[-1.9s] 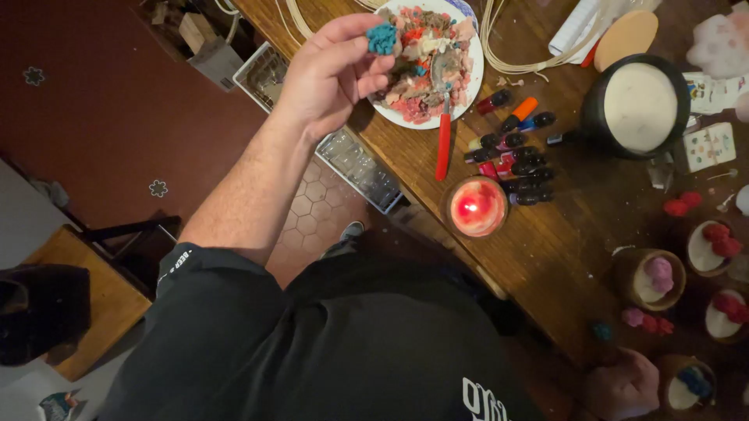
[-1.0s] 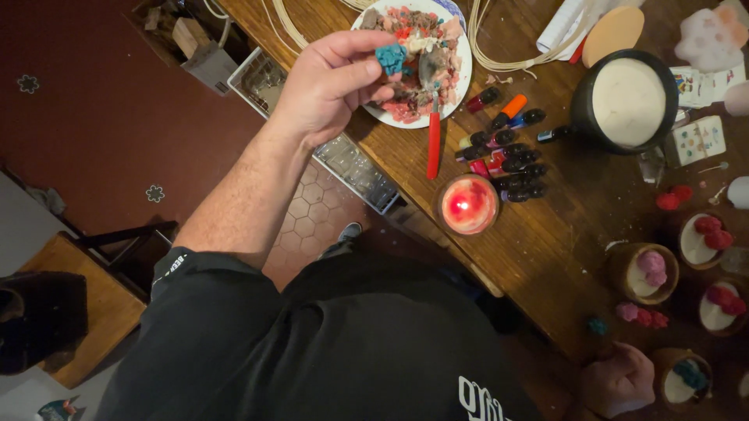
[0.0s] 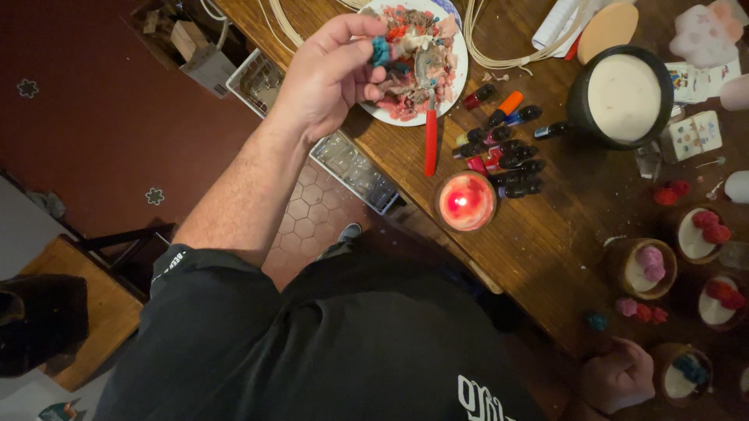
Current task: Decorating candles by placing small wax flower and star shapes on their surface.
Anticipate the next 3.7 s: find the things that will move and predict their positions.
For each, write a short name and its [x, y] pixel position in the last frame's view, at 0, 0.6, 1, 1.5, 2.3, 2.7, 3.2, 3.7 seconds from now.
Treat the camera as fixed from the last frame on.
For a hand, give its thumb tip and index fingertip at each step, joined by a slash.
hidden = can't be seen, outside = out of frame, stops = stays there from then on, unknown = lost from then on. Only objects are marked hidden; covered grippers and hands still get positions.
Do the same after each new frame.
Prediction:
teal wax flower: [380, 50] [382, 54] [413, 83] [518, 293] [587, 325] [588, 325] [587, 315] [574, 319]
left hand: [375, 48]/[382, 31] [386, 67]/[391, 42] [407, 96]/[405, 93] [516, 312]/[528, 281] [582, 344]/[587, 311] [588, 342]/[591, 314] [575, 316]/[586, 299] [559, 306]/[568, 301]
right hand: [642, 350]/[615, 340] [636, 349]/[610, 340] [632, 351]/[616, 339] [604, 338]/[587, 336] [597, 333]/[605, 328] [607, 331]/[606, 331] [590, 325]/[603, 319] [572, 330]/[596, 326]

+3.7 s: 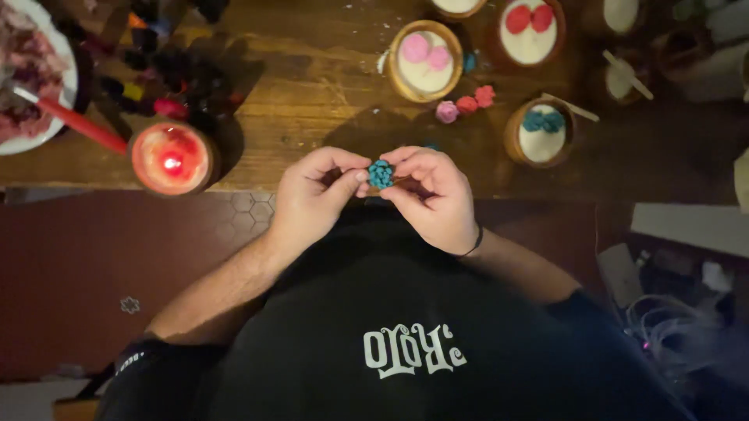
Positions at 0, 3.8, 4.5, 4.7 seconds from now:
teal wax flower: [380, 174] hidden [613, 72] [535, 175]
left hand: [366, 172]/[369, 161] [330, 121]/[326, 147] [339, 127]/[339, 143] [349, 132]/[345, 146]

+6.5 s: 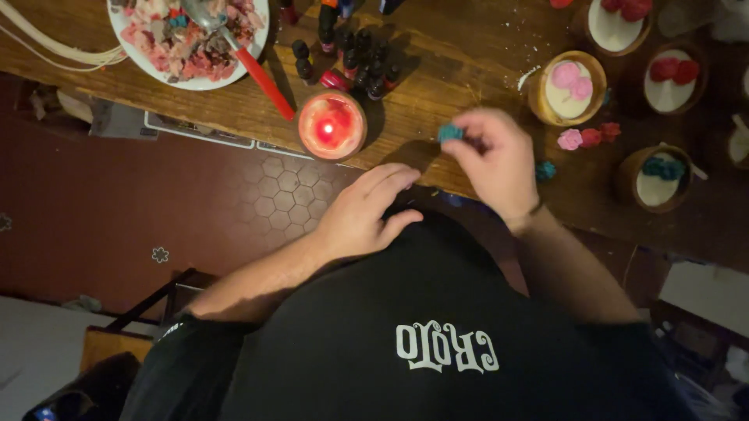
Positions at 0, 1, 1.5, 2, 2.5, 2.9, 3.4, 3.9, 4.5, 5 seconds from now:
teal wax flower: [451, 134] [465, 156] [475, 171] [467, 143] stops
teal wax flower: [545, 171] [545, 171] [545, 171] [545, 171] [545, 171] [674, 220] hidden hidden [570, 194] [569, 189]
left hand: [425, 215]/[423, 174] [440, 237]/[441, 228] [432, 237]/[434, 227] [452, 240]/[445, 234] [539, 191]/[539, 151] [669, 232]/[683, 208] outside outside [563, 205]/[576, 181] [605, 138]/[605, 121]
right hand: [441, 143]/[453, 119] [591, 372]/[582, 388] [467, 181]/[479, 167] [476, 162]/[488, 146] [660, 250]/[648, 245] [735, 241]/[728, 238] [709, 245]/[701, 240] [702, 249]/[704, 237] [703, 237]/[698, 233] [718, 238]/[707, 236]

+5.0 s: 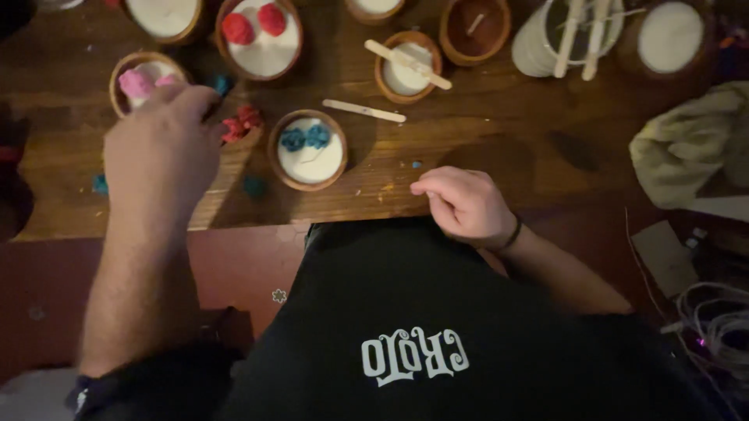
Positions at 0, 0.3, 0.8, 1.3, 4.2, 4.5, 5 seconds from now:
small teal wax rose: [220, 84] [223, 87] [227, 91] [279, 122] hidden hidden hidden
plain white candle in wooden bowl: [669, 37] [669, 37] [669, 37] [669, 37] [669, 37] [668, 51] [553, 183]
left hand: [223, 129]/[211, 112] [210, 106]/[203, 101] [206, 110]/[205, 104] [290, 144]/[288, 110] [415, 202]/[420, 192] [419, 210]/[423, 200] [397, 274]/[385, 247]

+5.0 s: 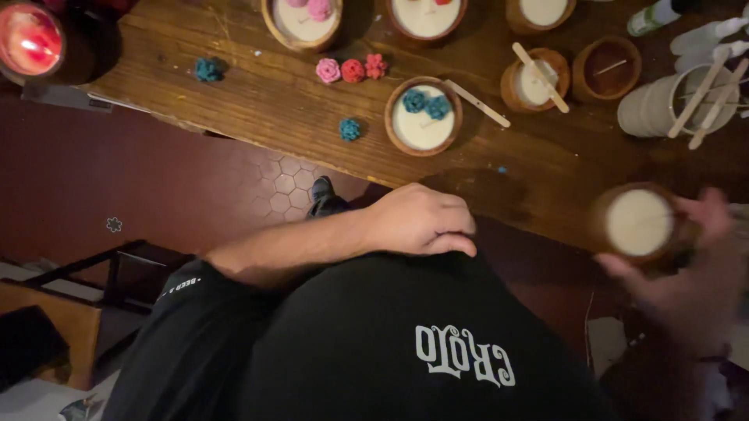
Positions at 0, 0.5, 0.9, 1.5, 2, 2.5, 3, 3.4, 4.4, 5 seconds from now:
small teal wax rose: hidden hidden [299, 172] [343, 190] [353, 167] [349, 177] [345, 184] [278, 179] [85, 144] [69, 133]
plain white candle in wooden bowl: [638, 222] [328, 189] [249, 157] [264, 119] [277, 100] [282, 104] stops
left hand: [471, 255]/[461, 229] [326, 243]/[329, 146] [266, 210]/[252, 116] [273, 168]/[249, 81] [289, 156]/[248, 66] [338, 189]/[345, 165] [346, 196]/[343, 168] [286, 190]/[283, 163] [97, 155]/[107, 139] [89, 145]/[94, 128]
right hand: [604, 256]/[705, 193] [340, 235]/[359, 151] [258, 212]/[281, 116] [334, 202]/[357, 178] [346, 179]/[361, 159] [338, 190]/[354, 167] [338, 194]/[346, 169] [277, 186]/[267, 159] [66, 159]/[68, 124] [52, 144]/[35, 113]

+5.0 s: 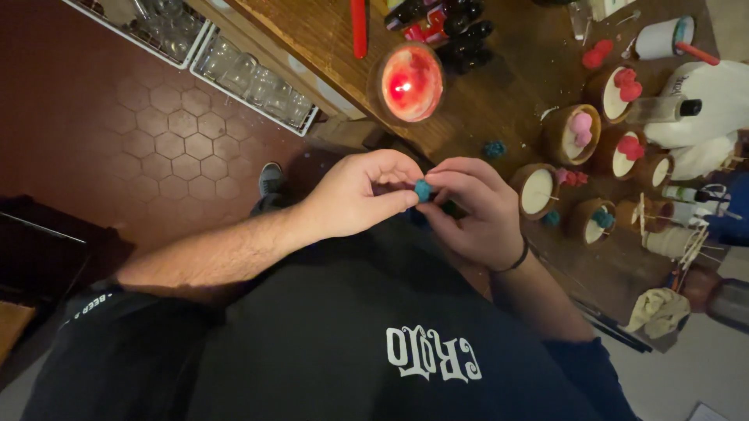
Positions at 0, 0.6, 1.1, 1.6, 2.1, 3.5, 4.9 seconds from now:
small teal wax rose: [423, 191] [442, 158] [438, 91] [428, 83] [425, 85] [432, 79] [450, 74]
left hand: [416, 199]/[423, 183] [401, 189]/[407, 171] [381, 194]/[388, 180] [375, 197]/[384, 179] [368, 197]/[379, 179] [369, 195]/[377, 180] [359, 194]/[368, 178]
right hand: [419, 202]/[429, 175] [442, 166]/[449, 147] [446, 96]/[437, 85] [436, 88]/[429, 72] [431, 89]/[425, 75] [443, 83]/[431, 69] [450, 86]/[448, 63]

